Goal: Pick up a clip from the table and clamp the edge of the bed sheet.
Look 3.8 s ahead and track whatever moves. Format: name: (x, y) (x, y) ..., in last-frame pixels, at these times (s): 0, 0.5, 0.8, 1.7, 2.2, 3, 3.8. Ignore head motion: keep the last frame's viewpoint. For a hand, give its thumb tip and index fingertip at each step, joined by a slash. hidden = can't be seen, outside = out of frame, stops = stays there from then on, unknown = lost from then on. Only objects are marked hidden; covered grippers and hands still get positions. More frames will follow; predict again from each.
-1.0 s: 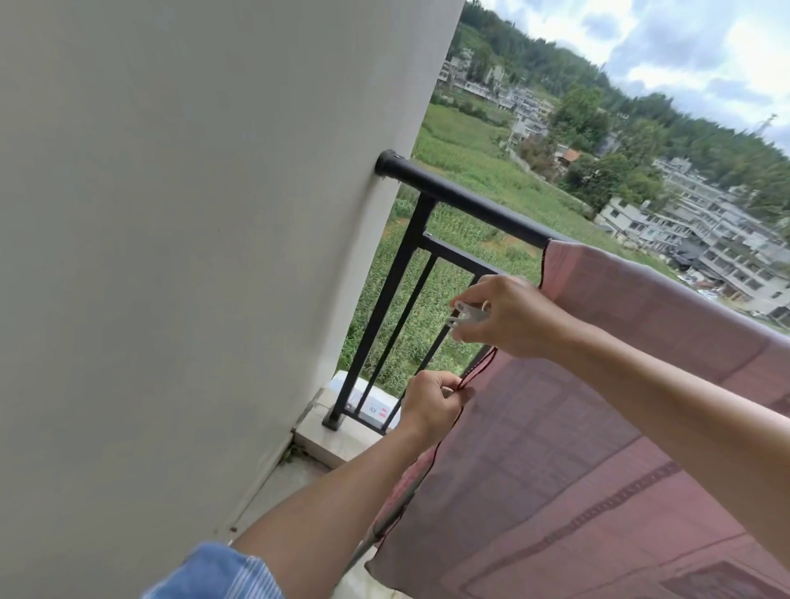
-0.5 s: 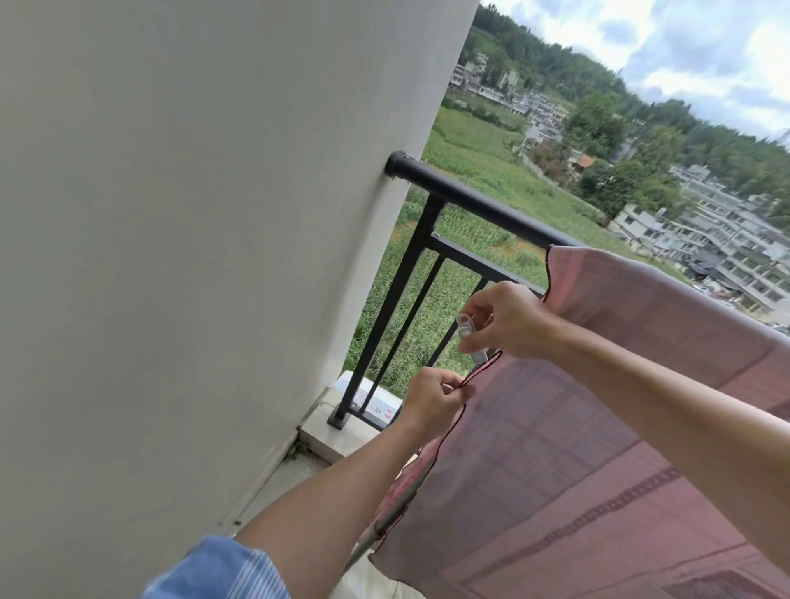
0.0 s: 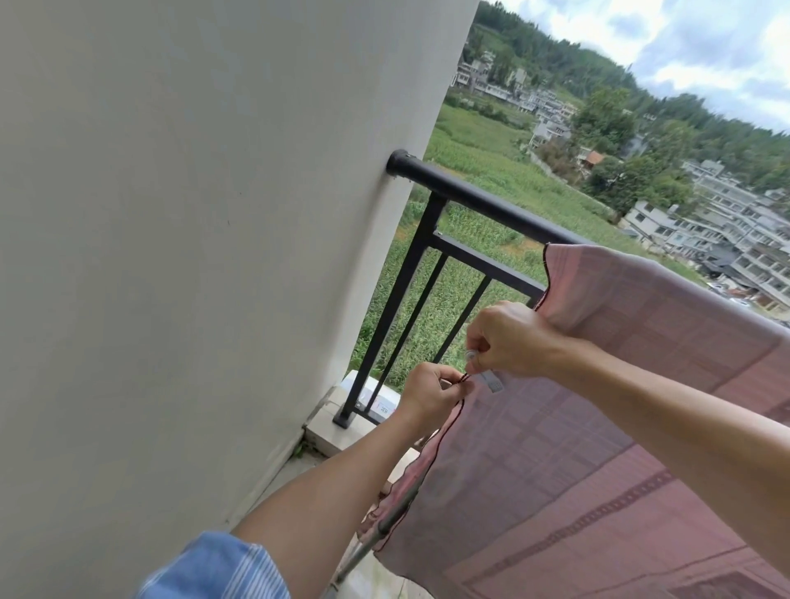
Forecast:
grey plastic clip: hidden hidden (363, 419) (463, 501) (477, 509) (410, 440) (409, 465)
left hand: (481, 381)/(474, 393) (418, 387)/(421, 387) (353, 397)/(368, 395) (394, 502)/(390, 499) (422, 470)/(419, 471) (418, 485)/(415, 498) (405, 478)/(406, 479)
right hand: (462, 370)/(473, 359) (461, 379)/(460, 341) (415, 376)/(415, 373) (464, 506)/(486, 513) (471, 517)/(490, 507) (408, 450)/(413, 435) (404, 461)/(409, 457)

